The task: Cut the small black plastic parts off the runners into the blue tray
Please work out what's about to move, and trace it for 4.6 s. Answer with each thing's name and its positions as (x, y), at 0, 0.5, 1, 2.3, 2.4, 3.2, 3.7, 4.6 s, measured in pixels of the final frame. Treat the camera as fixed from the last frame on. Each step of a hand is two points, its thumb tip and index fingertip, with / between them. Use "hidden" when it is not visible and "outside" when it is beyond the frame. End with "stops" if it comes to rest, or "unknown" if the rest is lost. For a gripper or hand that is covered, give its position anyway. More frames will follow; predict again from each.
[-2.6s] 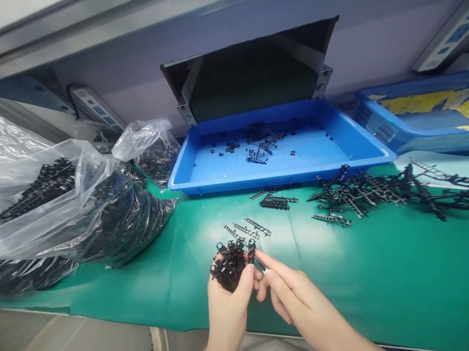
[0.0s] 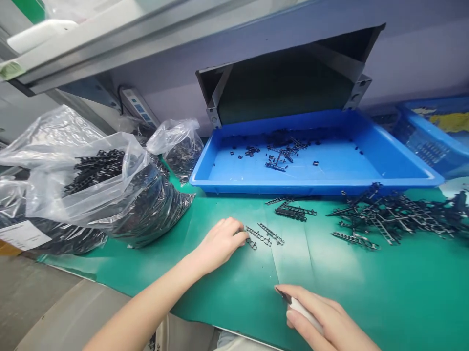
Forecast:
white-handled trimming knife: hidden (286, 279) (281, 279) (292, 274) (292, 274) (282, 278) (280, 274) (303, 273)
bunch of black plastic parts: hidden hidden hidden hidden hidden (248, 274) (248, 275) (258, 245)
black plastic strip: (249, 242) (256, 252) (269, 263) hidden hidden hidden hidden hidden
black plastic strip: (258, 236) (258, 236) (258, 236) (262, 240) (260, 245) (269, 264) (269, 264) hidden
black plastic strip: (271, 234) (271, 234) (271, 234) (271, 234) (271, 234) (271, 234) (271, 234) (280, 246)
left hand: (242, 239)/(248, 240) (260, 262)/(255, 253) (275, 275)/(268, 266) (257, 240)/(258, 242) (259, 248)/(258, 250) (272, 271)/(270, 266) (272, 264)/(269, 267) (276, 245)/(278, 256)

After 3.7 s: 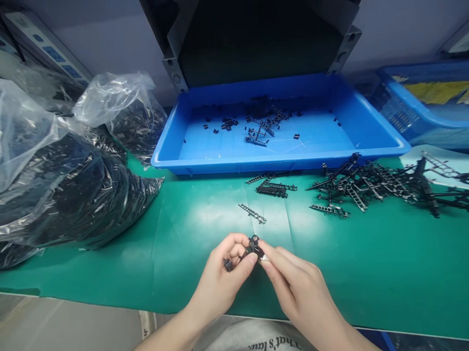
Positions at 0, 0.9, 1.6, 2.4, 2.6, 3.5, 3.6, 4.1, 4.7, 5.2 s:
white-handled trimming knife: (264, 257) (286, 253) (273, 262) (274, 259) (288, 246) (348, 253) (355, 255) (357, 260) (295, 268) (294, 269)
bunch of black plastic parts: (229, 264) (239, 229) (236, 250) (244, 256) (250, 236) (293, 188) (294, 192) (295, 241) (254, 255) (256, 258)
black plastic strip: (252, 213) (262, 227) (257, 256) (263, 248) hidden hidden hidden hidden hidden hidden
black plastic strip: hidden hidden hidden hidden hidden (296, 247) (296, 247) (304, 267) (277, 253) (277, 254)
left hand: (255, 250)/(252, 252) (258, 227)/(260, 238) (255, 243)/(260, 256) (266, 252)/(259, 263) (262, 234)/(256, 246) (296, 190)/(289, 194) (301, 193)/(290, 199) (328, 249)/(316, 264) (281, 262)/(275, 255) (281, 262)/(276, 260)
right hand: (268, 261)/(252, 241) (290, 255)/(270, 241) (277, 265)/(259, 246) (278, 263)/(265, 243) (295, 252)/(277, 234) (337, 233)/(314, 227) (342, 238)/(316, 231) (333, 239)/(316, 245) (299, 274)/(278, 249) (298, 275)/(278, 250)

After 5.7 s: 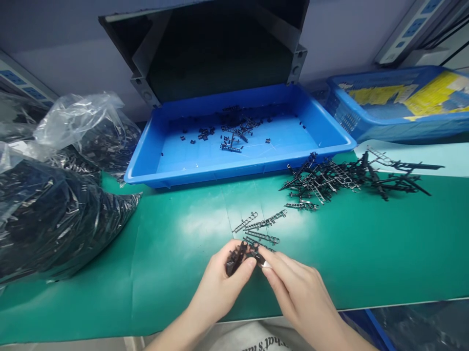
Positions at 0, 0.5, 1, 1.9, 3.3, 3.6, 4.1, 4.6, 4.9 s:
white-handled trimming knife: (265, 264) (284, 249) (266, 253) (255, 265) (283, 252) (270, 256) (258, 262) (260, 263) (261, 265)
bunch of black plastic parts: (235, 258) (242, 217) (226, 236) (222, 254) (248, 212) (230, 233) (224, 251) (227, 253) (229, 255)
black plastic strip: (245, 222) (245, 222) (245, 222) (245, 222) (262, 212) (252, 234) (247, 251) (249, 250) (250, 251)
black plastic strip: (257, 225) (259, 223) (246, 235) (242, 254) hidden hidden hidden hidden hidden
left hand: (251, 256)/(249, 259) (247, 219)/(244, 222) (245, 240)/(242, 241) (244, 257)/(240, 259) (258, 217)/(257, 218) (252, 243)/(244, 243) (249, 253)/(249, 253) (251, 255)/(249, 252) (253, 256)/(248, 253)
right hand: (270, 265)/(254, 246) (287, 251)/(270, 239) (268, 256)/(251, 240) (260, 268)/(244, 250) (287, 252)/(269, 243) (272, 258)/(255, 244) (262, 266)/(248, 247) (265, 268)/(250, 249) (266, 268)/(252, 248)

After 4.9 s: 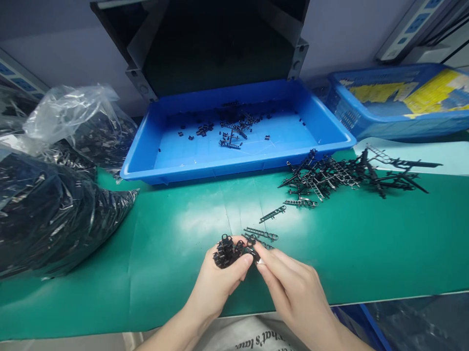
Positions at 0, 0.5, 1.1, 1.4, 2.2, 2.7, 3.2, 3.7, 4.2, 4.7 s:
white-handled trimming knife: (260, 261) (286, 229) (290, 211) (287, 234) (261, 258) (261, 262) (260, 262) (285, 233) (287, 235) (278, 245)
bunch of black plastic parts: (228, 252) (230, 252) (213, 247) (219, 243) (225, 251) (227, 253) (227, 255) (227, 250) (214, 248) (236, 254)
black plastic strip: (273, 214) (273, 214) (272, 220) (258, 237) (246, 249) (248, 249) (248, 249) hidden hidden hidden
black plastic strip: (262, 233) (262, 233) (262, 233) (262, 233) (262, 233) (262, 233) (262, 233) (262, 233) (257, 231) (250, 241)
left hand: (252, 252)/(247, 250) (250, 252)/(246, 247) (232, 241)/(232, 254) (241, 242)/(232, 253) (252, 255)/(252, 263) (253, 257)/(252, 266) (251, 255)/(248, 274) (246, 250)/(246, 248) (231, 242)/(230, 244) (258, 266)/(254, 263)
right hand: (264, 265)/(251, 244) (277, 231)/(272, 211) (287, 215)/(283, 211) (276, 236)/(275, 238) (266, 261)/(246, 245) (265, 262)/(249, 246) (263, 264)/(248, 245) (274, 239)/(270, 226) (274, 236)/(270, 236) (262, 244)/(253, 241)

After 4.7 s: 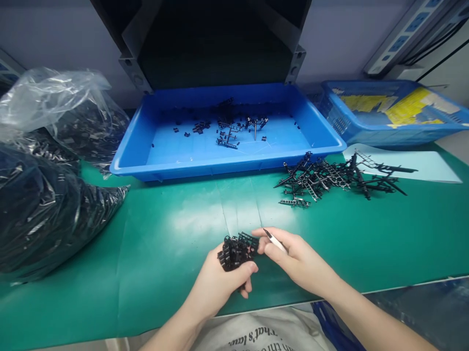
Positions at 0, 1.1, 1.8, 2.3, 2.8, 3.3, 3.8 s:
white-handled trimming knife: (276, 243) (260, 260) (257, 261) (267, 254) (276, 248) (281, 252) (259, 262)
black plastic strip: (249, 240) (249, 253) hidden hidden hidden hidden hidden
black plastic strip: (255, 241) (255, 241) (255, 241) (255, 241) (254, 241) (252, 260) (246, 254)
left hand: (257, 263)/(253, 261) (250, 255)/(249, 261) (251, 256)/(251, 263) unknown
right hand: (262, 242)/(251, 239) (262, 262)/(246, 249) (263, 263)/(245, 247) unknown

